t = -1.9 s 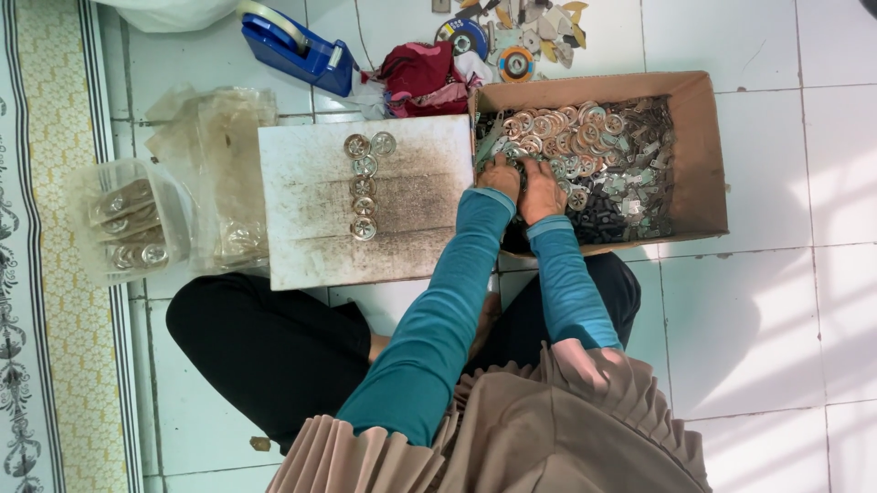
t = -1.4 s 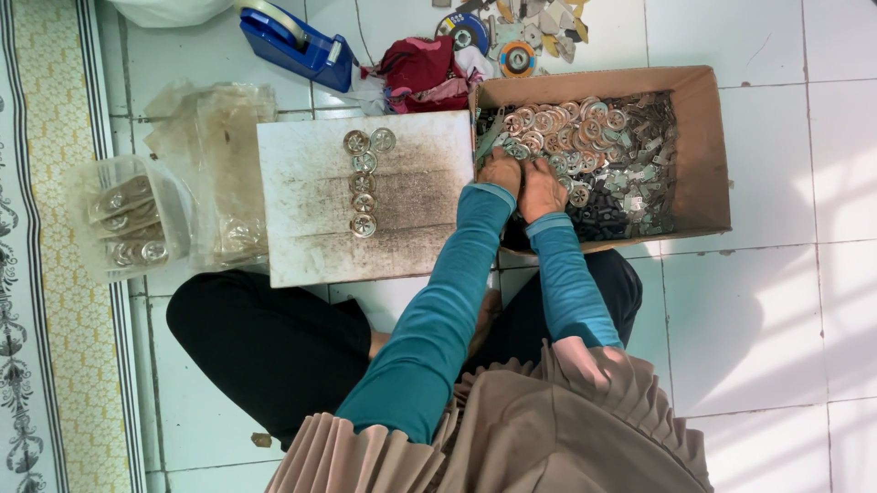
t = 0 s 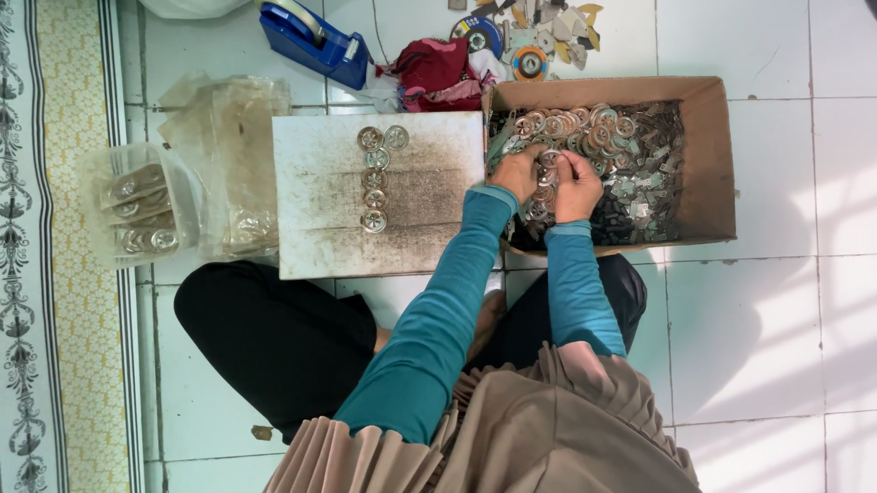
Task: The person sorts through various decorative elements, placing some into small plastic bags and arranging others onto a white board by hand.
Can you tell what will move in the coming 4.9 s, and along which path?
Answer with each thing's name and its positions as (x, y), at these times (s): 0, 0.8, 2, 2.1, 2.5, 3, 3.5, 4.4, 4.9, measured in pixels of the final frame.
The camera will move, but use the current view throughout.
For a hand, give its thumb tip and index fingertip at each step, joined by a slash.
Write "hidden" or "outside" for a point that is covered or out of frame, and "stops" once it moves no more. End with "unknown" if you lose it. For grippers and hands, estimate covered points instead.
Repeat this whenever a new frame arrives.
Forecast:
round silver metal ornament: (550, 160) (405, 164) (395, 164) stops
round bronze metal ornament: hidden hidden hidden hidden hidden (491, 168) (394, 181) stops
left hand: (533, 165)/(545, 147) (389, 183)/(387, 160) (529, 192)/(528, 172) (522, 194)/(520, 174) (525, 190)/(524, 175) (480, 178)/(486, 169) (382, 192)/(386, 182) (550, 194)/(557, 174) (530, 209)/(536, 199)
right hand: (562, 156)/(565, 150) (415, 163)/(414, 152) (543, 175)/(548, 164) (540, 177)/(544, 163) (541, 173)/(542, 170) (490, 172)/(496, 164) (397, 185)/(401, 175) (565, 172)/(569, 169) (558, 206)/(567, 205)

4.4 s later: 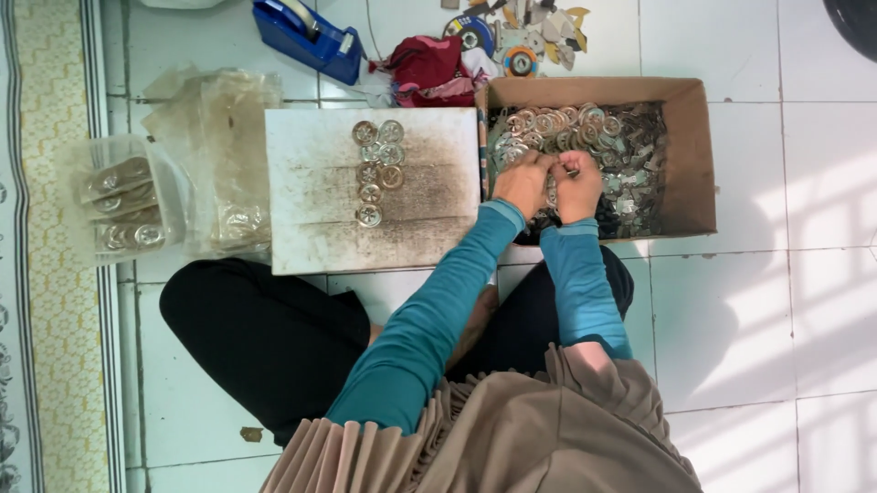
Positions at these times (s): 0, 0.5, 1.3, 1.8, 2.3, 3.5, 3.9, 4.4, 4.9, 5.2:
round silver flower ornament: hidden hidden (550, 168) (545, 167) (550, 166) (392, 201) stops
left hand: (542, 183)/(549, 163) (522, 200)/(527, 190) (536, 172)/(538, 161) (536, 169)/(539, 158) (540, 169)/(550, 152) (385, 223)/(376, 199) (467, 197)/(470, 177) (525, 212)/(523, 213) (532, 199)/(542, 188) (537, 190)/(546, 177)
right hand: (556, 162)/(559, 159) (549, 197)/(557, 195) (558, 167)/(563, 156) (555, 166)/(559, 157) (557, 164)/(562, 156) (396, 194)/(401, 184) (477, 173)/(477, 166) (554, 194)/(559, 185) (551, 202)/(553, 190) (541, 189)/(543, 183)

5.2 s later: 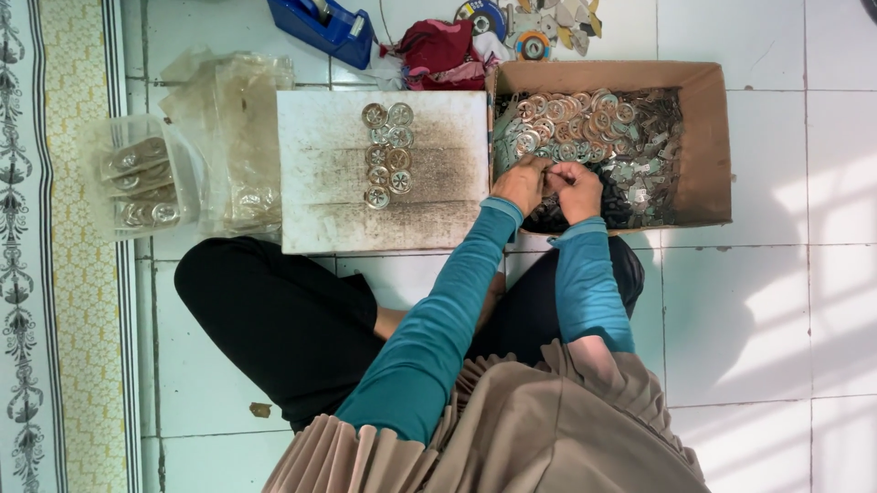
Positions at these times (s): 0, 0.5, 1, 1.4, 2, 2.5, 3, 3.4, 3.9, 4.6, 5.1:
round shiny metal ornament: (551, 174) (550, 173) (443, 198) (399, 206) stops
small clear plastic bag: hidden hidden hidden hidden hidden (213, 164) (213, 164) (217, 158) (187, 183) (210, 182) (282, 179)
left hand: (543, 175)/(553, 162) (541, 166)/(552, 150) (430, 207)/(430, 186) (378, 215)/(379, 200) (367, 219)/(372, 204) (230, 189)/(237, 174) (248, 186)/(231, 170) (237, 184)/(223, 167) (197, 163)/(182, 149) (188, 156)/(213, 137) (269, 213)/(285, 200)
right hand: (548, 175)/(551, 169) (556, 168)/(561, 163) (449, 194)/(453, 186) (398, 202)/(400, 193) (388, 198)/(389, 193) (277, 199)/(270, 196) (251, 174)/(245, 167) (264, 175)/(263, 170) (229, 149)/(217, 132) (255, 132)/(253, 128) (327, 160)/(335, 181)

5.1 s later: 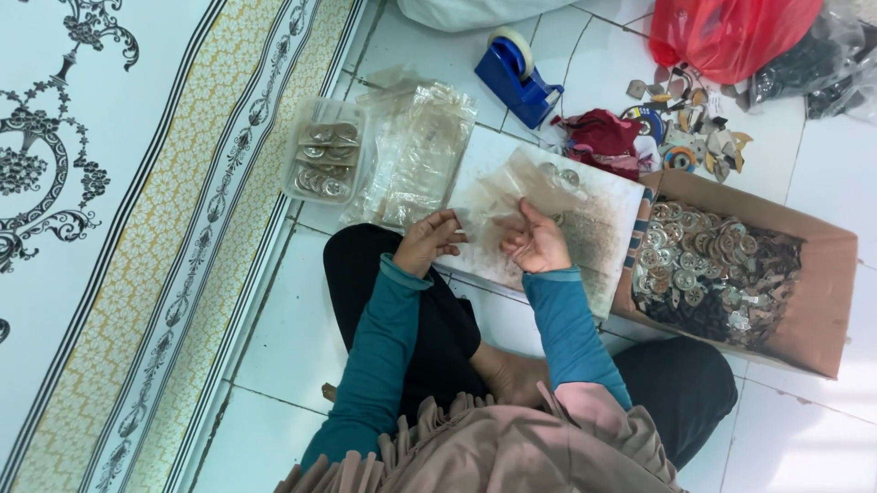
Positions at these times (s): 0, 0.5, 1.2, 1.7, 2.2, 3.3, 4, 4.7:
round silver flower ornament: (548, 234) (548, 234) (548, 234) (548, 234) (586, 233) hidden hidden hidden
round shiny metal ornament: (544, 253) (544, 253) (544, 253) (546, 248) (588, 240) hidden hidden hidden
small clear plastic bag: (500, 199) (500, 208) (510, 256) (520, 265) (566, 262) (524, 237) (552, 247) (592, 237)
left hand: (450, 219)/(461, 213) (457, 244)/(457, 244) (492, 268)/(480, 271) (496, 254)/(503, 229) (548, 226)/(558, 190) (500, 203)/(521, 190) (524, 211)/(543, 186) (571, 207)/(584, 171)
right hand: (522, 194)/(517, 212) (514, 211)/(511, 232) (508, 280)/(516, 277) (541, 245)/(564, 226) (587, 236)/(603, 226) (526, 230)/(547, 211) (542, 225)/(557, 219) (595, 205)/(614, 192)

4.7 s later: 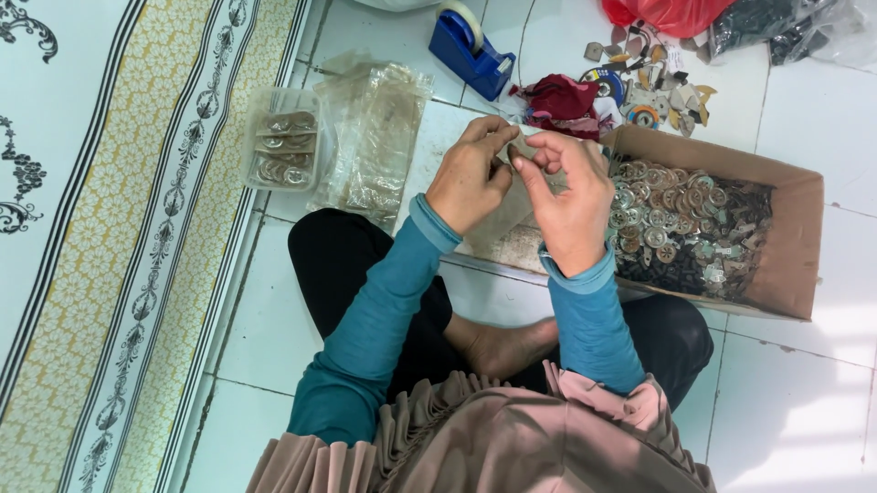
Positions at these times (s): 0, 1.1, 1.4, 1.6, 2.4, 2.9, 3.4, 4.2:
round bronze metal ornament: hidden (528, 184) (527, 184) (521, 169) (529, 150) hidden hidden hidden
small clear plastic bag: (508, 185) (475, 174) (486, 193) (486, 189) (492, 182) (488, 175) stops
left hand: (508, 165)/(516, 128) (458, 167)/(473, 146) (456, 179)/(484, 145) (464, 180)/(484, 153) (476, 158)/(493, 137) (457, 162)/(484, 129) (450, 161)/(470, 132) (456, 165)/(478, 129)
right hand: (518, 156)/(532, 140) (532, 179)/(541, 169) (525, 184)/(537, 175) (517, 172)/(527, 158) (523, 148)/(546, 125) (546, 131)/(547, 120) (523, 158)/(532, 148) (513, 143)/(510, 126)

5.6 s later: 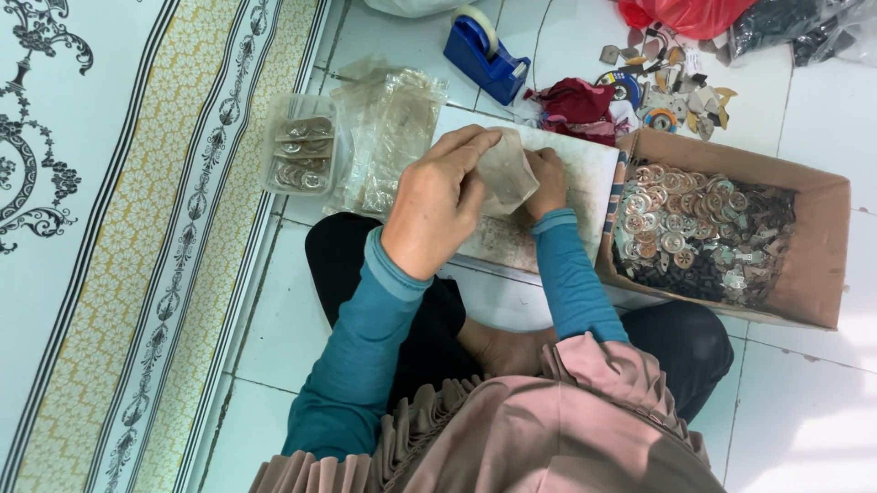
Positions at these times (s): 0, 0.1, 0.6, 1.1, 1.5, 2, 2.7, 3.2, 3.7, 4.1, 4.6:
small clear plastic bag: (507, 171) (495, 173) (509, 171) (506, 170) (504, 176) (496, 173) (518, 180) (510, 185) (547, 210) (497, 235) (501, 221)
left hand: (472, 167)/(496, 128) (466, 164)/(486, 133) (480, 163)/(500, 127) (478, 164)/(496, 132) (477, 153)/(493, 126) (471, 176)/(462, 118) (500, 249)/(488, 235) (506, 252)/(504, 235) (501, 171)/(518, 173) (469, 183)/(484, 171) (496, 198)/(500, 173)
right hand: (518, 167)/(522, 153) (519, 169)/(522, 154) (508, 178)/(514, 171) (525, 173)/(535, 160) (513, 158)/(522, 136) (503, 185)/(511, 179) (551, 155)/(574, 118) (522, 208)/(534, 190) (554, 200)/(551, 191) (548, 217)/(538, 209) (508, 208)/(536, 170)

